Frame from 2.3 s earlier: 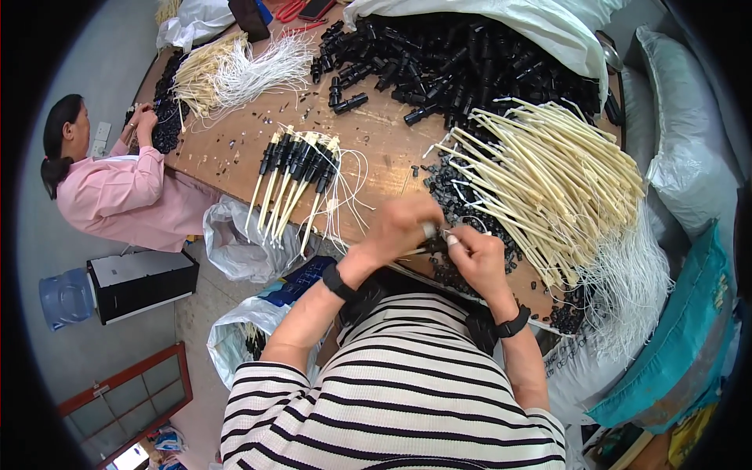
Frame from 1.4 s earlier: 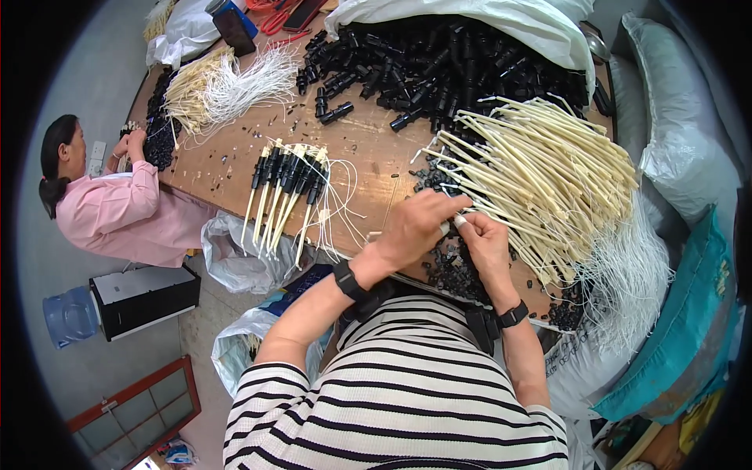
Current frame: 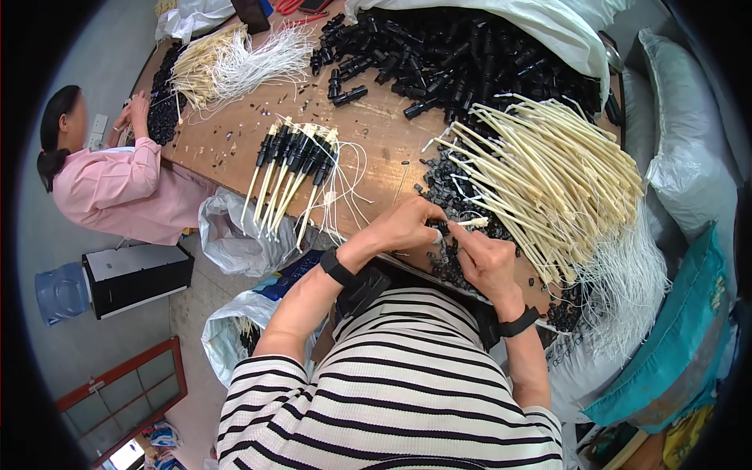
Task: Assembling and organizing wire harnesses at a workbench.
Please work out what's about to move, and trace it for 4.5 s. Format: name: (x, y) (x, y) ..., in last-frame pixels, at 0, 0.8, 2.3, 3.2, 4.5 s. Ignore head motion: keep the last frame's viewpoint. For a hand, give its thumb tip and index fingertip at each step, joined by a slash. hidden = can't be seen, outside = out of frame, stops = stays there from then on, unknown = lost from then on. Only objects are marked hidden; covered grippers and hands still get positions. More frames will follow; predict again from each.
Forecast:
cream rod with black connector and cord: (437, 224) (307, 148) hidden hidden hidden
black tubular connector: (419, 108) (419, 108) (430, 201) (431, 202) (435, 224)
cream rod with white cord: hidden hidden (475, 224) (443, 193) (436, 222)
left hand: (430, 233)/(444, 221) (297, 147)/(290, 127) (428, 200)/(448, 198) (438, 216)/(445, 204) (436, 228)/(442, 216)
right hand: (466, 245)/(452, 224) (434, 235)/(435, 207) (496, 236)/(505, 212) (448, 239)/(451, 225) (451, 229)/(452, 220)

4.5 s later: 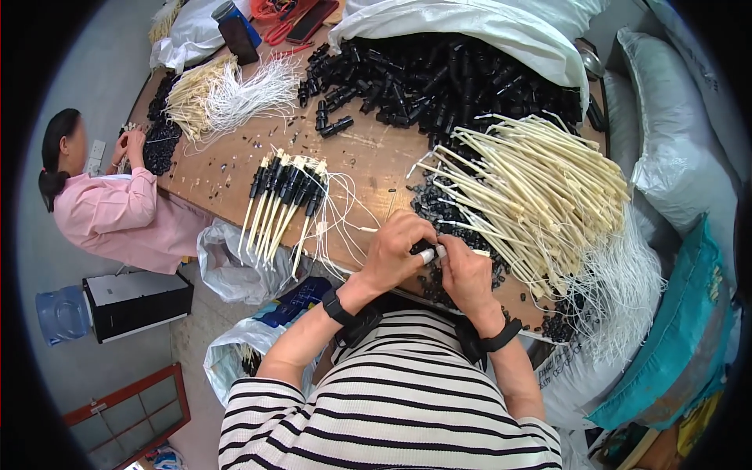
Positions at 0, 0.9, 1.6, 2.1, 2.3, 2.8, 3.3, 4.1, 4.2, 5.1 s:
black tubular connector: (422, 246) (436, 254) (444, 261) (443, 248) (442, 243) (442, 237) (440, 250) hidden hidden hidden
cream rod with white cord: (424, 243) (412, 256) (417, 262) (415, 245) (431, 238) (426, 239) (407, 250) (291, 211) hidden hidden
left hand: (425, 249)/(429, 238) (403, 210)/(419, 193) (390, 211)/(406, 188) (443, 247)/(455, 238) (437, 238)/(443, 232) (437, 242)/(449, 223) (433, 255)/(443, 240) (340, 187)/(341, 161) (363, 186)/(365, 165) (387, 179)/(394, 164)
right hand: (440, 250)/(440, 241) (447, 249)/(442, 247) (453, 249)/(451, 256) (452, 239)/(449, 238) (456, 237)/(456, 234) (463, 244)/(460, 232) (452, 256)/(452, 245) (432, 257)/(432, 233) (450, 251)/(450, 234) (483, 246)/(479, 232)

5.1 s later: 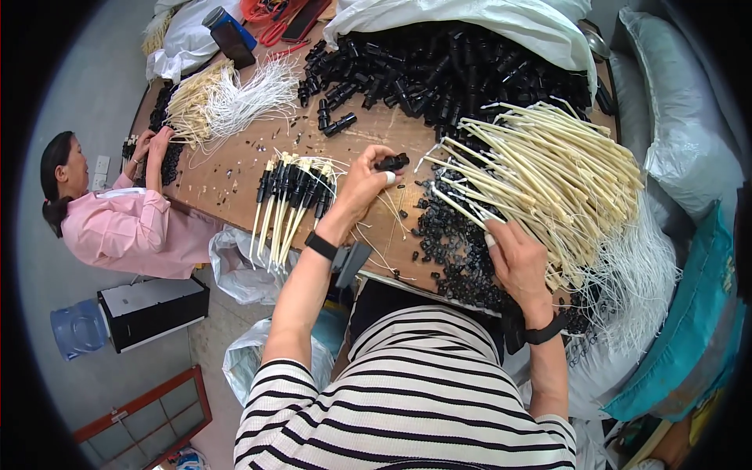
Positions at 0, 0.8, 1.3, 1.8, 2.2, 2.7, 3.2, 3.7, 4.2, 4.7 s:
black tubular connector: (391, 162) (420, 223) (423, 214) (436, 228) (430, 233) (430, 254) (443, 258) (451, 250) (445, 239) (454, 249)
cream rod with white cord: (464, 213) (473, 241) (434, 204) (449, 218) (397, 237) (391, 253) (413, 260) (423, 250) (407, 234) (414, 255)
left hand: (393, 176)/(399, 160) (417, 231)/(435, 219) (435, 226)/(438, 222) (442, 244)/(448, 235) (413, 239)/(431, 219) (424, 258)/(448, 233) (382, 211)/(388, 195) (421, 230)/(432, 205) (444, 239)/(452, 231) (444, 260)/(462, 238)
right hand: (494, 241)/(490, 227) (498, 252)/(505, 223) (451, 266)/(453, 253) (462, 250)/(456, 237) (461, 245)/(459, 235) (446, 259)/(443, 249) (455, 257)/(450, 249) (464, 242)/(462, 242) (458, 239)/(457, 234) (481, 241)/(475, 231)

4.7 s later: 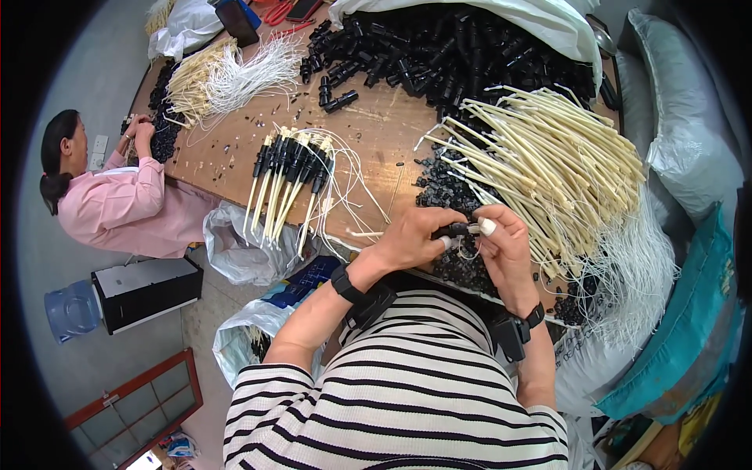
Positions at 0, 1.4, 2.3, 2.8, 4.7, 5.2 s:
black tubular connector: (341, 101) (341, 101) (439, 213) (412, 194) (430, 232) (437, 246)
cream rod with white cord: hidden hidden (487, 240) (396, 202) (389, 229) (386, 235)
left hand: (442, 240)/(462, 219) (349, 136)/(347, 102) (425, 215)/(444, 211) (418, 203)/(420, 185) (421, 235)/(444, 213) (426, 234)/(436, 231)
right hand: (481, 221)/(475, 211) (453, 232)/(456, 218) (462, 239)/(453, 219) (525, 227)/(531, 244) (450, 233)/(449, 222) (444, 242)/(440, 226)

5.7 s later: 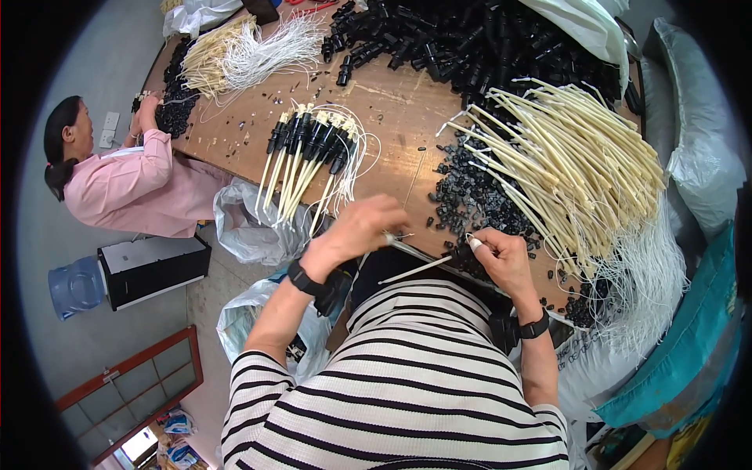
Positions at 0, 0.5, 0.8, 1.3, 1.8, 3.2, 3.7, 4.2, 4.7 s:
black tubular connector: (461, 251) (461, 245) (465, 240) (462, 238) (466, 210) (385, 173) hidden hidden hidden
cream rod with white cord: (425, 267) (423, 258) (425, 252) (423, 247) (442, 211) (349, 191) hidden hidden hidden
bundle of assembled rods with black connectors: (308, 150) (308, 150) (308, 150) (308, 150) (308, 150) (308, 150) (316, 155) (303, 150) (287, 146)
left hand: (388, 232)/(401, 222) (389, 191)/(395, 168) (390, 180)/(396, 159) (395, 171)/(405, 156) (461, 211)/(468, 201) (380, 182)/(385, 169) (297, 140)/(287, 122) (279, 153)/(271, 124) (357, 51)/(348, 27)
right hand: (474, 244)/(472, 242) (475, 235)/(473, 235) (478, 232)/(476, 232) (476, 228)/(474, 229) (479, 212)/(479, 204) (488, 197)/(489, 188) (377, 191)/(386, 154) (334, 163)/(354, 123) (373, 189)/(381, 129)

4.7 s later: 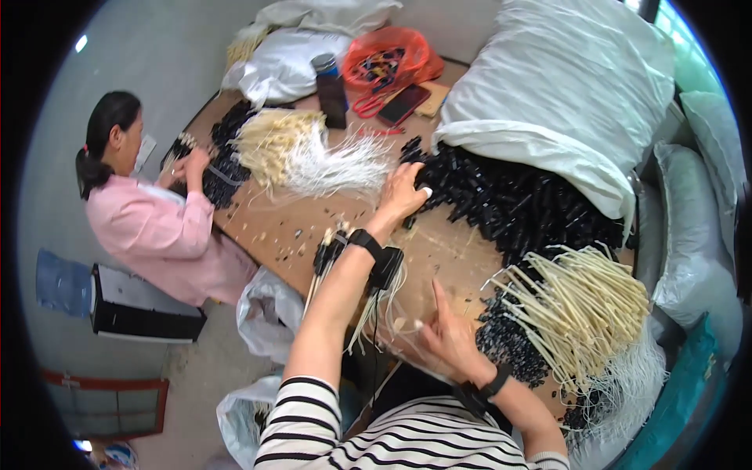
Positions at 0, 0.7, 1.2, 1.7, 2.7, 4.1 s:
handful of black connectors: (428, 176) (477, 259) stops
black tubular connector: hidden hidden hidden (471, 305) (466, 317) (482, 337)
cream rod with white cord: hidden hidden (531, 337) (523, 341) (502, 340) (497, 329)
left hand: (424, 193)/(419, 165) (467, 258)/(486, 222) (452, 304)/(469, 294) (461, 307)/(476, 300) (466, 325)/(481, 300) (486, 347)/(490, 338)
right hand: (423, 327)/(441, 278) (519, 350)/(525, 332) (544, 356)/(547, 350) (544, 361)/(548, 356) (517, 364)/(517, 350) (488, 368)/(495, 355)

